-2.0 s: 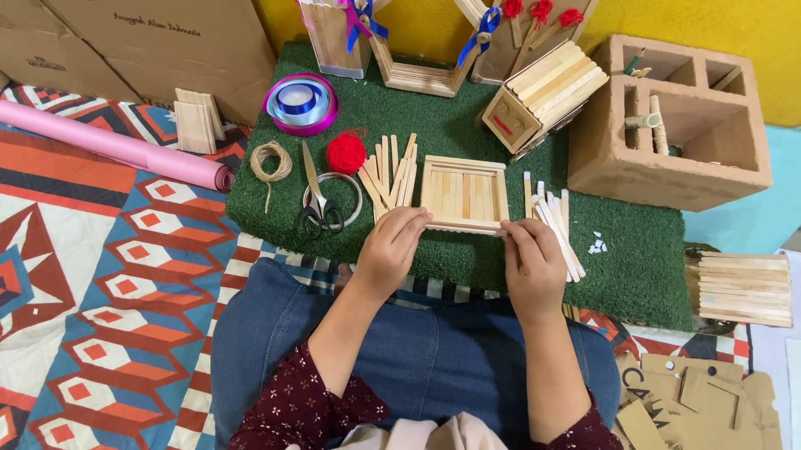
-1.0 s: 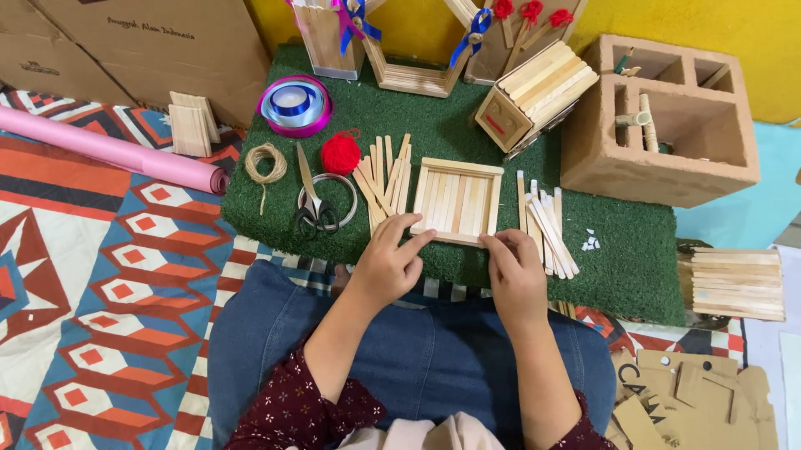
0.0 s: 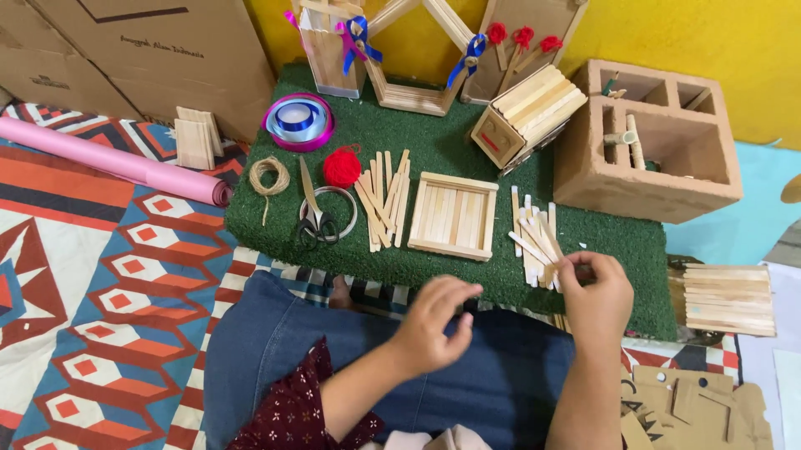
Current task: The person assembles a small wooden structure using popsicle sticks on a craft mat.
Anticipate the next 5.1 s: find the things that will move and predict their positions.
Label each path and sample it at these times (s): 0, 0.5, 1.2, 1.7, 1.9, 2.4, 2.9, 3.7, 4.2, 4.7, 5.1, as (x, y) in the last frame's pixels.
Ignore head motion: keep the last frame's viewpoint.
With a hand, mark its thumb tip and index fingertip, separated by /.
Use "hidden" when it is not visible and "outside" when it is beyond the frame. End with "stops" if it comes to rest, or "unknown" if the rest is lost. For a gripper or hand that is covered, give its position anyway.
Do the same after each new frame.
popsicle stick with taped ends: (551, 241) (457, 314) (464, 315) (465, 317) (465, 315) (465, 318) (464, 318) (465, 316) (465, 319) (470, 313) (469, 314)
left hand: (468, 317)/(478, 288) (461, 304)/(467, 287) (464, 329)/(471, 318) (462, 328)/(474, 313) (464, 328)/(475, 315) (461, 332)/(468, 322) (463, 334)/(470, 325) (462, 333)/(473, 320) (461, 335)/(468, 326) (462, 330)/(470, 315) (463, 331)/(470, 311)
right hand: (565, 266)/(568, 266) (480, 322)/(480, 310) (475, 319)/(479, 305) (475, 321)/(473, 309) (474, 317)/(480, 305) (476, 325)/(474, 310) (471, 322)/(474, 307) (470, 320)/(477, 305) (471, 323)/(474, 311) (471, 318)/(477, 303) (478, 316)/(475, 308)

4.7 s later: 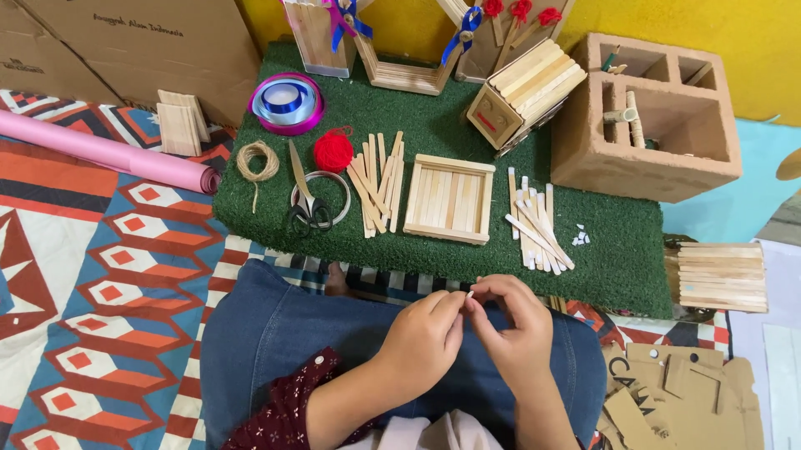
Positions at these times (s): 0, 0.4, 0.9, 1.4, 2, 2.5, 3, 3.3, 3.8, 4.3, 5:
left hand: (459, 319)/(468, 303) (461, 320)/(467, 299) (458, 317)/(467, 299) (458, 322)/(468, 296) (460, 318)/(465, 295) (462, 319)/(470, 295) (457, 307)/(465, 283) stops

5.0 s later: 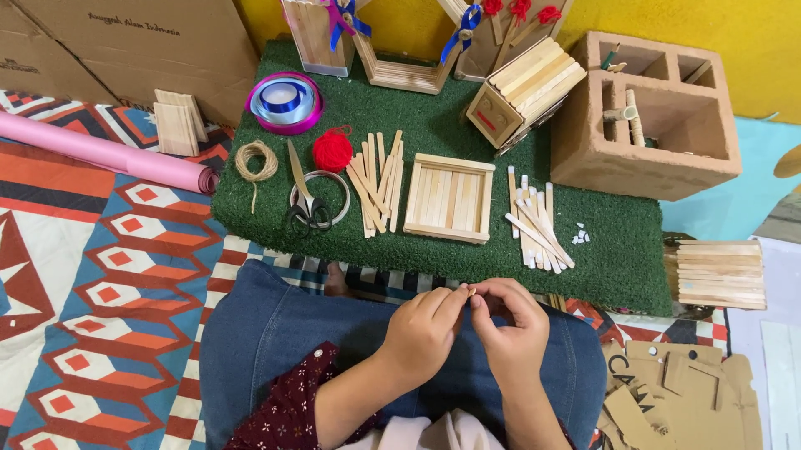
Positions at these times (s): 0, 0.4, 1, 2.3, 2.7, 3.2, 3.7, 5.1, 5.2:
left hand: (461, 310)/(466, 285) (459, 303)/(465, 285) (459, 307)/(463, 283) (464, 323)/(475, 311) (463, 318)/(465, 312) (462, 316)/(470, 292) (460, 308)/(461, 299) stops

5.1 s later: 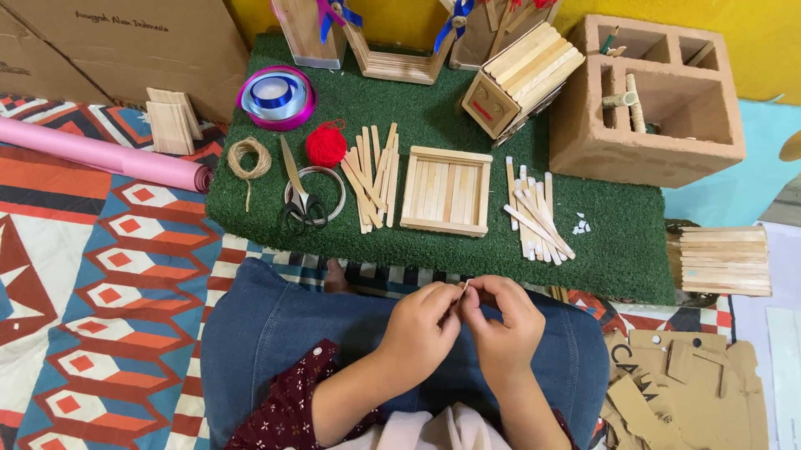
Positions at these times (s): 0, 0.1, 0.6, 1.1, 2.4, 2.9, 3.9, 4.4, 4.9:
popsicle stick with taped ends: (463, 289) (459, 291) (462, 289) (457, 287) (470, 286) (463, 326) (448, 292) (430, 276) (442, 265)
left hand: (455, 312)/(464, 292) (456, 310)/(460, 296) (460, 309)/(463, 298) (452, 307)/(459, 294) (459, 322)/(470, 285) (472, 313)/(476, 301) (445, 267)/(445, 258) (415, 260)/(413, 255) (458, 291)/(455, 284)
right hand: (468, 296)/(471, 285) (467, 296)/(470, 284) (468, 296)/(473, 284) (460, 298)/(466, 284) (469, 297)/(476, 286) (506, 284)/(504, 273) (606, 233)/(595, 234) (570, 247)/(573, 237) (468, 302)/(469, 291)

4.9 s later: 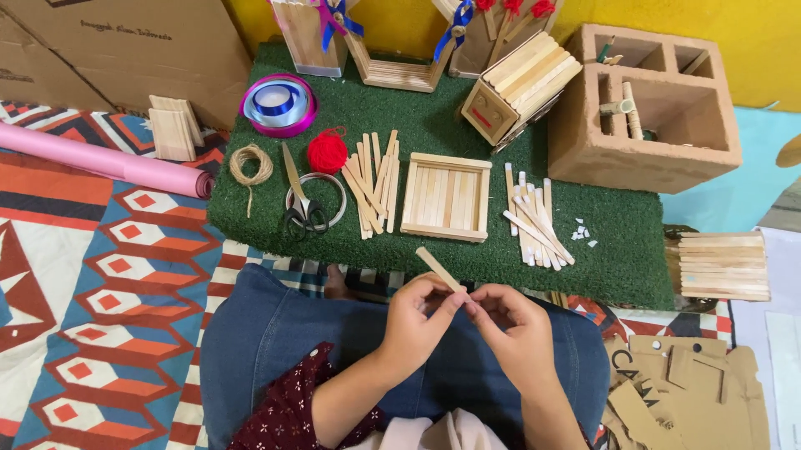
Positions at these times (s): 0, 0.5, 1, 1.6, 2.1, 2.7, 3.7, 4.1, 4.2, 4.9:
popsicle stick with taped ends: (444, 275) (442, 299) (443, 285) (445, 285) (443, 281) (439, 276) (442, 287) (449, 301) (443, 295) (440, 303)
left hand: (460, 301)/(458, 294) (464, 310)/(462, 305) (459, 309)/(455, 307) (454, 309)/(446, 310) (453, 309)/(446, 310) (454, 307)/(448, 307) (459, 310)/(453, 310) (462, 318)/(458, 314) (461, 317)/(454, 316) (462, 313)/(458, 308)
right hand: (470, 312)/(472, 301) (476, 313)/(475, 303) (466, 326)/(471, 312) (461, 328)/(462, 311) (464, 325)/(462, 307) (466, 325)/(461, 312) (472, 320)/(473, 309) (471, 321)/(472, 316) (471, 316)/(470, 314) (466, 316)/(471, 303)

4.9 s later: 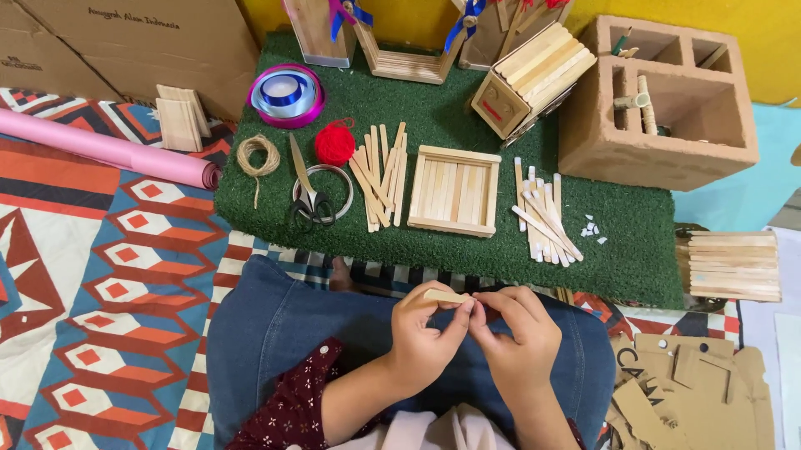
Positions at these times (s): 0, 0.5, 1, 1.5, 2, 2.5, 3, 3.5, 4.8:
popsicle stick with taped ends: (448, 297) (446, 291) (445, 286) (449, 300) (449, 299) (453, 303) (458, 313) (443, 299) (449, 304)
right hand: (474, 310)/(479, 297) (473, 311)/(479, 298) (479, 305)/(481, 292) (475, 306)/(484, 294) (483, 303)/(488, 295) (479, 302)/(487, 292) (480, 302)/(485, 289) (485, 303)/(491, 286) (478, 302)/(483, 293)

